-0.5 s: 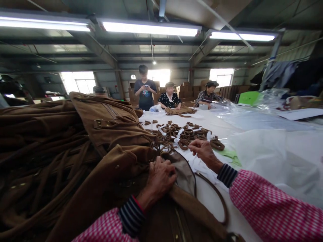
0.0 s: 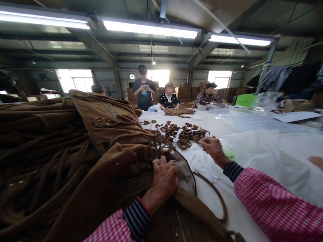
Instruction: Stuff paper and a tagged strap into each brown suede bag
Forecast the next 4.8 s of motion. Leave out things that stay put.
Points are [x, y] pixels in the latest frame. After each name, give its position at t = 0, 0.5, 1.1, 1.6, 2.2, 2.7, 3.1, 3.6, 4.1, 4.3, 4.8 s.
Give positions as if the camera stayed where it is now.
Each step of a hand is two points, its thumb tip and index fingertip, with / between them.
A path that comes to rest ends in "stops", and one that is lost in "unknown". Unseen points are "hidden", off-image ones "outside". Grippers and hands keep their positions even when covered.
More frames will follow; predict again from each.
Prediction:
brown suede bag: [144, 198] [144, 200] [140, 205] [142, 199] [142, 193] [137, 166] [136, 182] [136, 182] [142, 193] [145, 196] [144, 197]
coiled brown strap with white tag: [183, 143] [183, 143] [183, 143] [183, 143] [183, 143] [183, 143] [183, 143] [181, 144] [184, 138] [198, 148] [202, 160]
left hand: [175, 177]/[174, 179] [172, 178]/[173, 180] [171, 182]/[172, 184] [167, 174]/[168, 176] [167, 175]/[169, 175] [167, 172]/[170, 176] [171, 175]/[172, 178] [173, 175]/[172, 179] stops
right hand: [197, 139]/[200, 143] [184, 160]/[182, 162] [181, 177]/[181, 181] [176, 176]/[173, 178] [176, 176]/[169, 175] [186, 141]/[182, 140] [183, 137]/[180, 137] [178, 140]/[177, 141] [189, 135]/[187, 135] [210, 147]/[208, 148] [218, 164]/[218, 168]

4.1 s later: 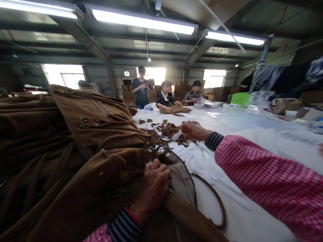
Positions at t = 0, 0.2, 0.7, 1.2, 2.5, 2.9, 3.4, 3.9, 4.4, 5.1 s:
brown suede bag: [136, 202] [140, 205] [139, 206] [141, 209] [139, 216] stops
coiled brown strap with white tag: [182, 139] [197, 150] [201, 162] [199, 161] [198, 153] [184, 160] [182, 161] [204, 183] [209, 185] [210, 188]
left hand: [170, 179]/[169, 182] [171, 178]/[170, 181] [170, 177]/[170, 181] [171, 177]/[170, 181] [169, 174]/[168, 177] [167, 172]/[166, 176] [167, 171]/[167, 176] [162, 178]/[167, 180] [162, 180]/[166, 178] [163, 178]/[169, 180]
right hand: [187, 136]/[185, 136] [209, 148]/[207, 149] [217, 166]/[217, 170] [213, 164]/[213, 169] [199, 159]/[200, 164] [178, 179]/[177, 183] [176, 177]/[177, 181] [174, 181]/[171, 181] [173, 178]/[170, 178] [175, 181]/[166, 181]

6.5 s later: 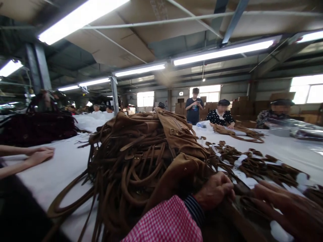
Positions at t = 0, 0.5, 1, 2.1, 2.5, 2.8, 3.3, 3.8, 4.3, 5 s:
brown suede bag: [194, 205] [206, 213] [211, 220] [213, 221] [213, 221] [211, 219] [210, 217] [211, 216] [218, 227] [267, 236]
coiled brown strap with white tag: hidden [262, 223] [265, 227] [263, 226] [264, 229] [266, 228] [263, 227] [269, 228] [268, 228] [271, 226]
left hand: [236, 188]/[232, 188] [237, 190]/[235, 186] [240, 191]/[237, 193] [236, 190]/[235, 193] [236, 191]/[236, 195] [237, 194]/[240, 196] [235, 192]/[238, 195] [235, 192]/[238, 195] [231, 211]/[245, 219] [258, 179]/[272, 187]

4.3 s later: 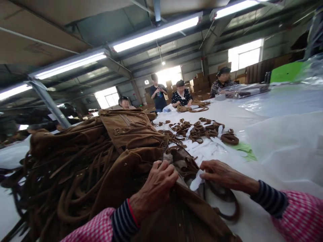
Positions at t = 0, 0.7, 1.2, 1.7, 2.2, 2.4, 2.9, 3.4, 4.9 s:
brown suede bag: [154, 202] [164, 196] [165, 194] [163, 193] [163, 181] [163, 180] [162, 182] [162, 187] [162, 204]
left hand: [166, 183]/[174, 184] [170, 155]/[176, 157] [177, 152]/[184, 151] [183, 155]/[181, 161] [181, 135]/[180, 138] [178, 134]/[178, 137] [177, 136]/[176, 138] [175, 138]/[174, 140] [228, 218]/[214, 205]
right hand: [202, 177]/[204, 176] [184, 171]/[184, 168] unknown

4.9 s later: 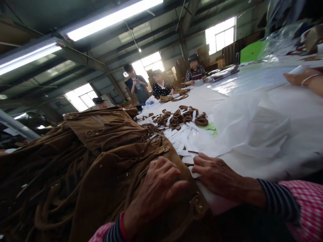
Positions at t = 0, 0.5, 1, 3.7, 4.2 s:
brown suede bag: [136, 192] [133, 198] [134, 197] [1, 92] [46, 149]
left hand: [188, 187]/[181, 181] [169, 218]/[163, 227] [199, 222]/[205, 211] outside [72, 157]/[73, 150]
right hand: [199, 174]/[196, 177] [188, 183]/[194, 179] [192, 176]/[196, 175] [63, 72]/[67, 69] [83, 161]/[85, 142]

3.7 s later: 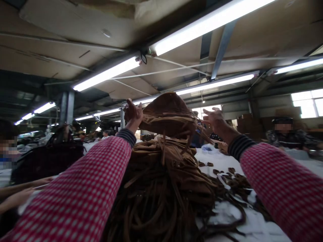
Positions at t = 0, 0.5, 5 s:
brown suede bag: [168, 118] [151, 152] hidden
left hand: [149, 104]/[144, 102] [158, 168]/[160, 162] outside
right hand: [198, 115]/[197, 113] [165, 177]/[170, 161] outside

